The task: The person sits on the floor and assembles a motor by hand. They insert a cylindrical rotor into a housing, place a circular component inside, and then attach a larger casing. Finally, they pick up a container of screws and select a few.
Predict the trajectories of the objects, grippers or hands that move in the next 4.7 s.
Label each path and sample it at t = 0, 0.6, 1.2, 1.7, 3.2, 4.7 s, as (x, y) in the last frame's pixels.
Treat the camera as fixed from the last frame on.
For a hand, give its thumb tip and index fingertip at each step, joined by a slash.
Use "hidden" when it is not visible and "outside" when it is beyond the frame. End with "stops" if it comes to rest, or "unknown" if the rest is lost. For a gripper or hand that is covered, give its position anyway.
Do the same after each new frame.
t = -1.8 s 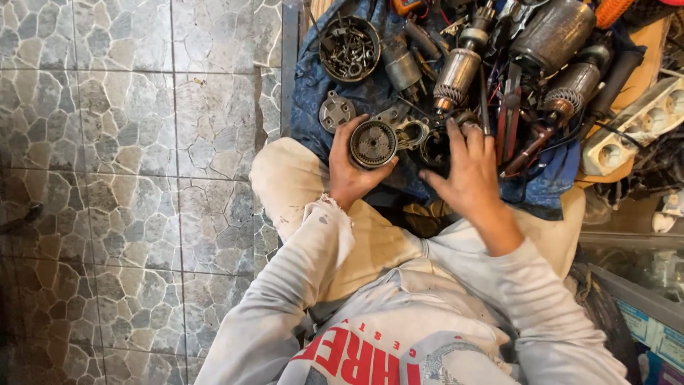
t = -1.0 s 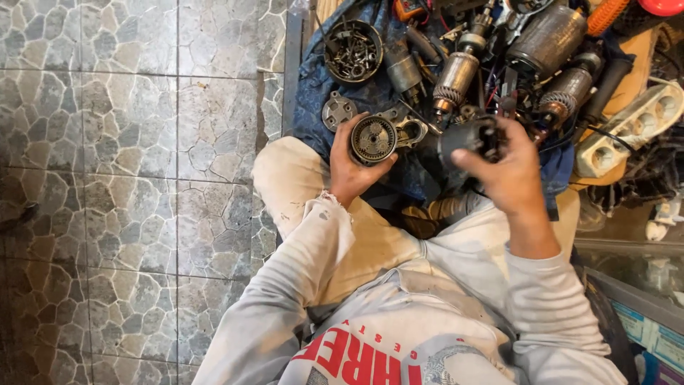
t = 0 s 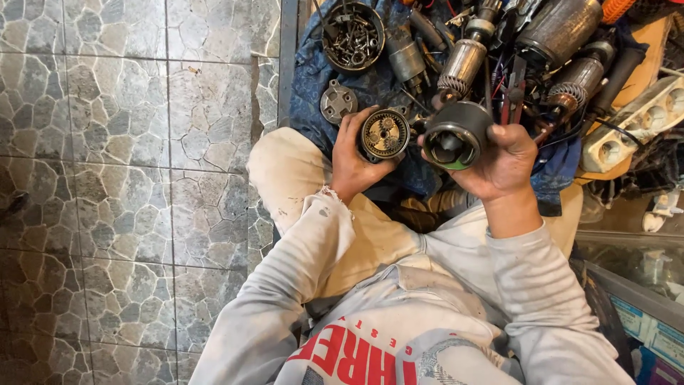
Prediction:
dark cylindrical motor casing: (457, 136) (464, 129) (447, 127) (441, 123) (394, 138) (391, 139)
right hand: (497, 126)/(458, 105) (510, 125)/(456, 96) (486, 112)/(452, 95) (428, 155)/(457, 92) (370, 172)/(411, 109) (375, 167)/(394, 105)

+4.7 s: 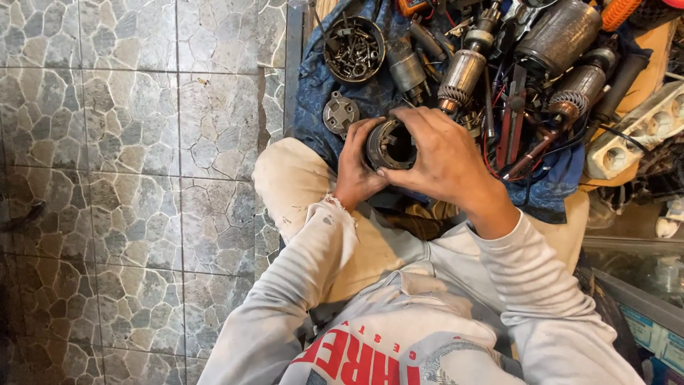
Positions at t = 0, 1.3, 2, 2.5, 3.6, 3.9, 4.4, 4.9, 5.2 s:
left hand: (398, 163)/(383, 119) (399, 173)/(385, 123) (397, 166)/(381, 120) (403, 174)/(385, 123) (403, 175)/(387, 129) (404, 177)/(388, 128) (403, 175)/(380, 128) (404, 172)/(383, 126) (403, 169)/(379, 122)
right hand: (377, 174)/(395, 113) (369, 168)/(386, 111) (363, 158)/(404, 117) (378, 173)/(390, 115) (370, 178)/(395, 126) (371, 177)/(395, 125) (406, 190)/(398, 111) (398, 147)/(395, 120) (374, 144)/(374, 121)

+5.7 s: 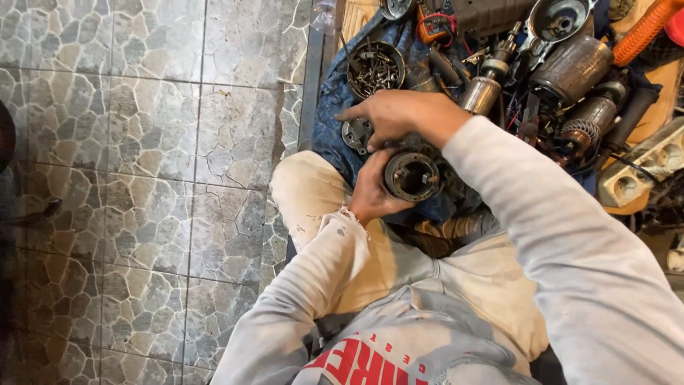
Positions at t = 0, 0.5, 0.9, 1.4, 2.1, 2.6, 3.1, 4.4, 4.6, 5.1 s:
metal gear housing: (433, 160) (440, 163) (443, 160) (440, 154) hidden hidden (445, 145) stops
dark cylindrical motor casing: (411, 176) (412, 176) (409, 163) (406, 152) (412, 141) hidden hidden hidden hidden hidden
round gray metal end cap: (358, 133) (367, 117) (446, 104) (445, 114) (435, 109) (422, 112) (413, 110) (414, 120) stops
left hand: (422, 200)/(405, 151) (420, 199)/(404, 148) (417, 187)/(403, 139) (425, 173)/(401, 129) (430, 168)/(400, 107) (429, 137)/(411, 82) (420, 131)/(398, 81) (424, 144)/(403, 91) (423, 145)/(404, 93) (428, 144)/(413, 90)
right hand: (371, 154)/(342, 124) (375, 139)/(355, 97) (475, 133)/(444, 87) (465, 122)/(445, 98) (446, 140)/(441, 81) (437, 141)/(438, 66) (431, 156)/(442, 128) (433, 138)/(442, 134) (433, 139)/(442, 135) (430, 143)/(439, 138)

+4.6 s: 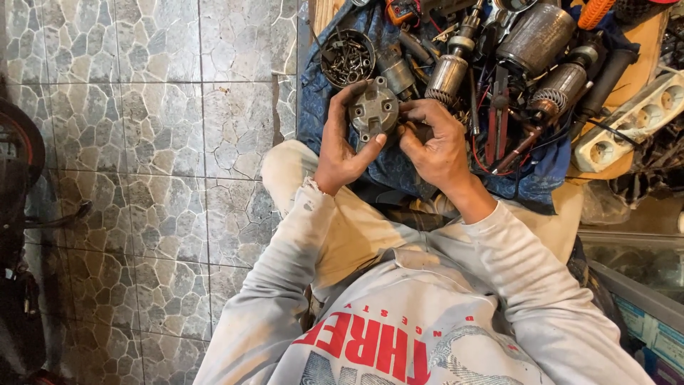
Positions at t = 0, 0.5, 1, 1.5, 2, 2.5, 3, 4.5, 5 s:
round gray metal end cap: (374, 109) (373, 112) (371, 116) (376, 111) (379, 115) (377, 114) (377, 117) (363, 133) (360, 133)
small cylindrical solenoid: (395, 71) (395, 71) (395, 71) (395, 71) (395, 71) (395, 71) (395, 71) (388, 66) (419, 48)
left hand: (386, 133)/(362, 84) (391, 131)/(370, 80) (392, 137)/(366, 84) (360, 118)/(357, 81) (366, 119)/(359, 89) (378, 125)/(367, 90) (372, 122)/(364, 93) (356, 144)/(351, 106) (353, 143)/(350, 108)
right hand: (398, 125)/(406, 121) (394, 130)/(403, 125) (396, 133)/(403, 118) (375, 116)/(384, 94) (384, 122)/(400, 79) (391, 126)/(402, 88) (370, 150)/(390, 75) (383, 86)/(404, 46) (415, 71)/(424, 28)

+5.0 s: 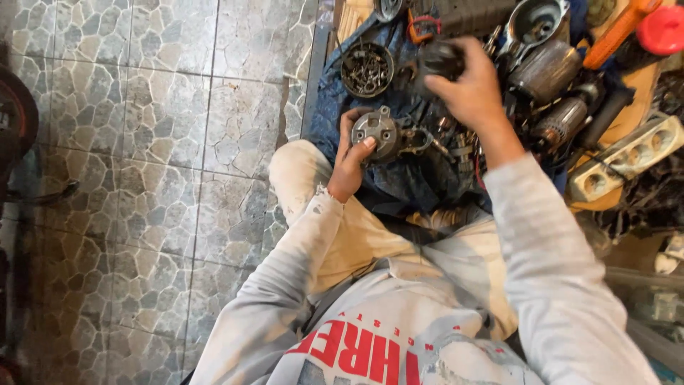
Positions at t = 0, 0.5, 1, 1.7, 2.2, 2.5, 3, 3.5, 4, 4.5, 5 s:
small cylindrical solenoid: (439, 62) (465, 121) (444, 120) (439, 125) (430, 129) (431, 129) (430, 126) (419, 126) (422, 126) (417, 127) (414, 130)
left hand: (368, 143)/(368, 111) (376, 139)/(372, 110) (375, 137)/(371, 110) (367, 132)/(364, 106) (372, 131)/(365, 100) (396, 139)/(401, 90) (407, 149)/(403, 117) (408, 145)/(398, 115) (400, 131)/(400, 116) (402, 126)/(396, 119) (399, 124)/(396, 121)
right hand: (432, 83)/(446, 44) (475, 134)/(475, 91) (445, 139)/(445, 95) (434, 145)/(432, 103) (415, 158)/(415, 108) (409, 154)/(414, 111) (407, 146)/(417, 105) (412, 146)/(413, 106) (413, 154)/(414, 110) (410, 147)/(412, 109) (408, 152)/(410, 112)

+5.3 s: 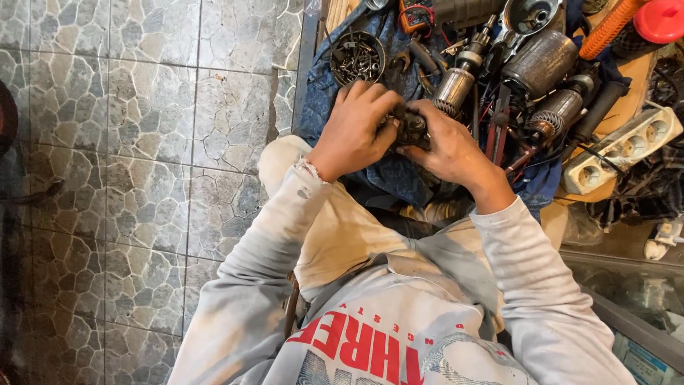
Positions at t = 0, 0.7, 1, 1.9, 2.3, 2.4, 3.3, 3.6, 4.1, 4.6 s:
metal gear housing: hidden hidden hidden hidden (419, 164) (418, 163) (409, 152) stops
round gray metal end cap: hidden (378, 126) (368, 131) (340, 146) hidden hidden hidden hidden hidden hidden
small cylindrical solenoid: (411, 126) (408, 121) (389, 114) (377, 128) (378, 123) (377, 121) (367, 115) stops
dark rectangular plastic case: (466, 9) (466, 9) (466, 9) (466, 9) (466, 9) (466, 9) (466, 9) outside outside outside
left hand: (396, 123)/(396, 116) (392, 134)/(396, 105) (375, 121)/(369, 85) (356, 134)/(347, 109) (355, 122)/(345, 124) (353, 119)/(340, 124) (341, 117)/(338, 122) (358, 120)/(336, 120) stops
right hand: (401, 150)/(408, 105) (396, 151)/(405, 105) (382, 145)/(387, 97) (402, 151)/(387, 109) (390, 148)/(385, 111) (390, 145)/(386, 110) (414, 89)/(415, 69) (453, 33)/outside outside outside

